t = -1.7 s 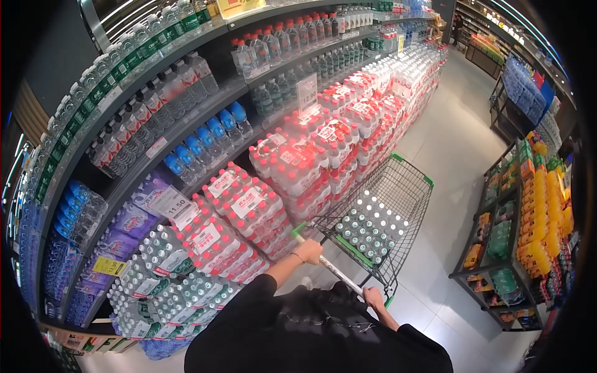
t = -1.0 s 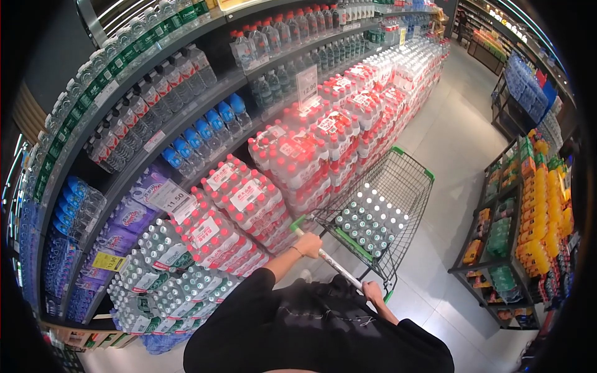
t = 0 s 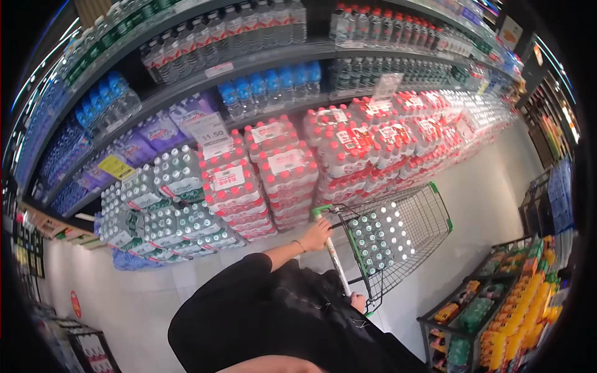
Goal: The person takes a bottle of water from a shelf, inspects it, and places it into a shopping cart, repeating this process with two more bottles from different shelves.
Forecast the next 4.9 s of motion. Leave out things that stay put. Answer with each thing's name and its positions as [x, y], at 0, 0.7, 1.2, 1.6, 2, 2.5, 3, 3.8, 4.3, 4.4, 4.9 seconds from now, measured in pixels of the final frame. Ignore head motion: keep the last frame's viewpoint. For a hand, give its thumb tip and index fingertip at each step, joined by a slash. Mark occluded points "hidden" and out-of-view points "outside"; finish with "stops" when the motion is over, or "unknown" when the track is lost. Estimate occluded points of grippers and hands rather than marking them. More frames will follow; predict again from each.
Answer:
wire shopping cart with green trim: [384, 239] [376, 236] [389, 230] [406, 229] [425, 227] [439, 222] [442, 220] [444, 225] [440, 230] [441, 230] [434, 245]
left hand: [326, 242]/[329, 231] [324, 246]/[329, 231] [328, 246]/[329, 239] [346, 243]/[344, 238] [366, 242]/[365, 236] [387, 228]/[386, 223] [396, 231]/[394, 227] [407, 232]/[407, 231] [408, 232]/[414, 232] [406, 235]/[412, 234] [392, 248]/[396, 245]
right hand: [352, 293]/[352, 299] [355, 279]/[357, 285] [362, 297]/[362, 302] [378, 295]/[376, 300] [398, 289]/[397, 294] [416, 274]/[414, 279] [426, 276]/[424, 278] [397, 259]/[394, 265] [392, 258]/[385, 268] [392, 259]/[384, 271] [376, 275]/[369, 291]

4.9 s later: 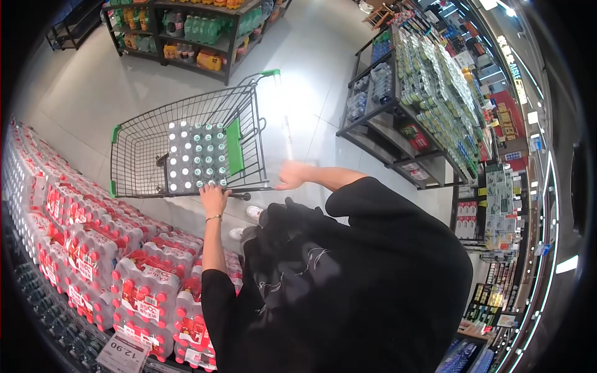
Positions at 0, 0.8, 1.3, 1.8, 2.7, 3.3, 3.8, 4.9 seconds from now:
wire shopping cart with green trim: [194, 149] [214, 162] [205, 159] [196, 159] [190, 155] stops
left hand: [231, 192]/[222, 190] [258, 202]/[256, 201] [251, 199]/[248, 191] [201, 224]/[196, 221] outside unknown
right hand: [277, 189]/[292, 180] [315, 193]/[324, 182] [302, 179]/[307, 174] [212, 208]/[213, 199] [126, 364]/[128, 362] unknown

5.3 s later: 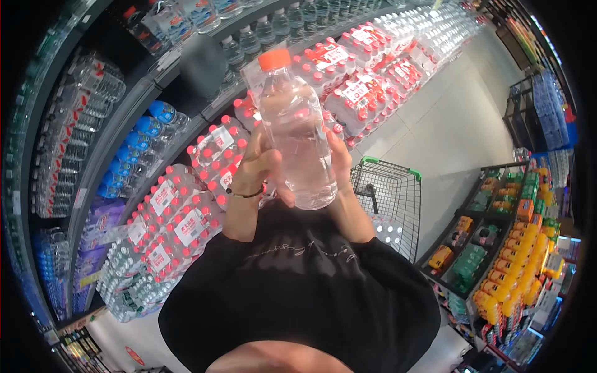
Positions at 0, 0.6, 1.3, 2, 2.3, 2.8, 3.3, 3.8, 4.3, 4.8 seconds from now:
wire shopping cart with green trim: [384, 219] [384, 219] [384, 219] [384, 219] [384, 219] [384, 219] [384, 219] [384, 219] [384, 219] [431, 245]
clear water bottle with orange cap: [297, 132] [335, 137] [385, 136] [391, 210] [376, 218] [364, 210] [349, 206] [346, 205] [349, 204] [353, 211]
left hand: [273, 150]/[286, 115] [317, 149]/[332, 119] [385, 146]/[386, 112] [385, 218]/[404, 201] [375, 219]/[391, 210] [362, 206]/[370, 201] [358, 212]/[361, 209] [360, 212]/[363, 209] [357, 212]/[363, 206] [345, 231]/[351, 223]
right hand: [340, 127]/[286, 122] [367, 138]/[315, 138] [384, 166]/[395, 135] [400, 218]/[400, 212] [377, 216]/[385, 217] [362, 206]/[370, 202] [346, 205]/[356, 200] [343, 206]/[353, 201] [346, 206]/[355, 202] [343, 259]/[345, 258]

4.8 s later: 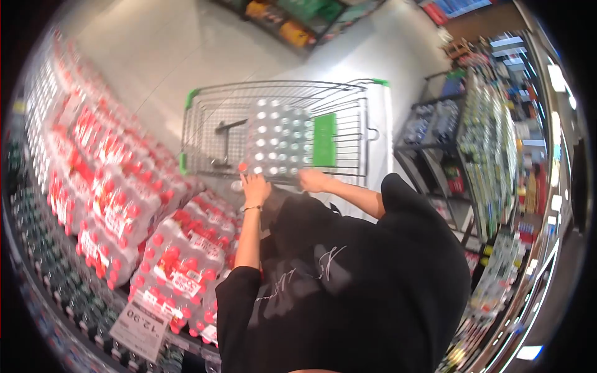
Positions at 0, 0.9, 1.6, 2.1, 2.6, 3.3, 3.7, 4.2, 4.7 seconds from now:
wire shopping cart with green trim: [275, 133] [306, 135] [291, 142] [272, 150] [256, 162] [214, 161] [204, 152] [296, 208] [296, 208]
left hand: [269, 184]/[259, 176] [324, 197]/[315, 181] [319, 210]/[306, 204] [296, 266]/[281, 261] [301, 314]/[287, 308] [250, 315]/[236, 306] [229, 318]/[215, 309] outside outside
right hand: [303, 181]/[301, 176] [316, 189]/[313, 186] [312, 192]/[309, 182] [306, 193]/[301, 184] [292, 190]/[287, 186] [242, 192]/[240, 188] [230, 186]/[228, 182] outside outside

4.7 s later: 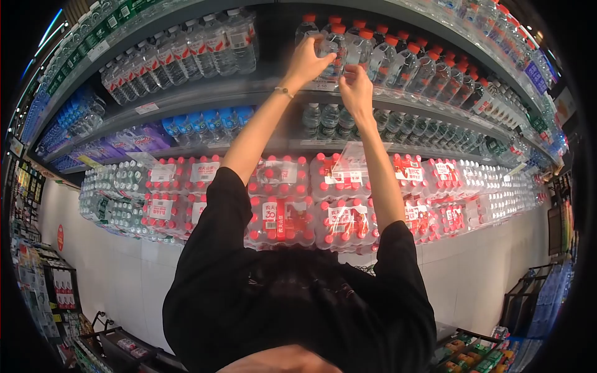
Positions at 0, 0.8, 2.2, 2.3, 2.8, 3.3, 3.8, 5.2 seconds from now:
clear water bottle with orange cap: [331, 54] [321, 55] [370, 240] [381, 251] [352, 268] [331, 278] [345, 287] [383, 301]
left hand: [336, 55]/[320, 36] [332, 65]/[312, 37] [380, 262]/[398, 214] [392, 269]/[412, 232] [352, 275]/[392, 248] [327, 282]/[369, 265] [341, 296]/[387, 273] [388, 305]/[398, 300]
right hand: [342, 77]/[348, 68] [316, 76]/[341, 59] [373, 272]/[372, 243] [387, 278]/[378, 250] [366, 283]/[341, 261] [340, 298]/[306, 270] [352, 310]/[325, 275] [376, 301]/[391, 298]

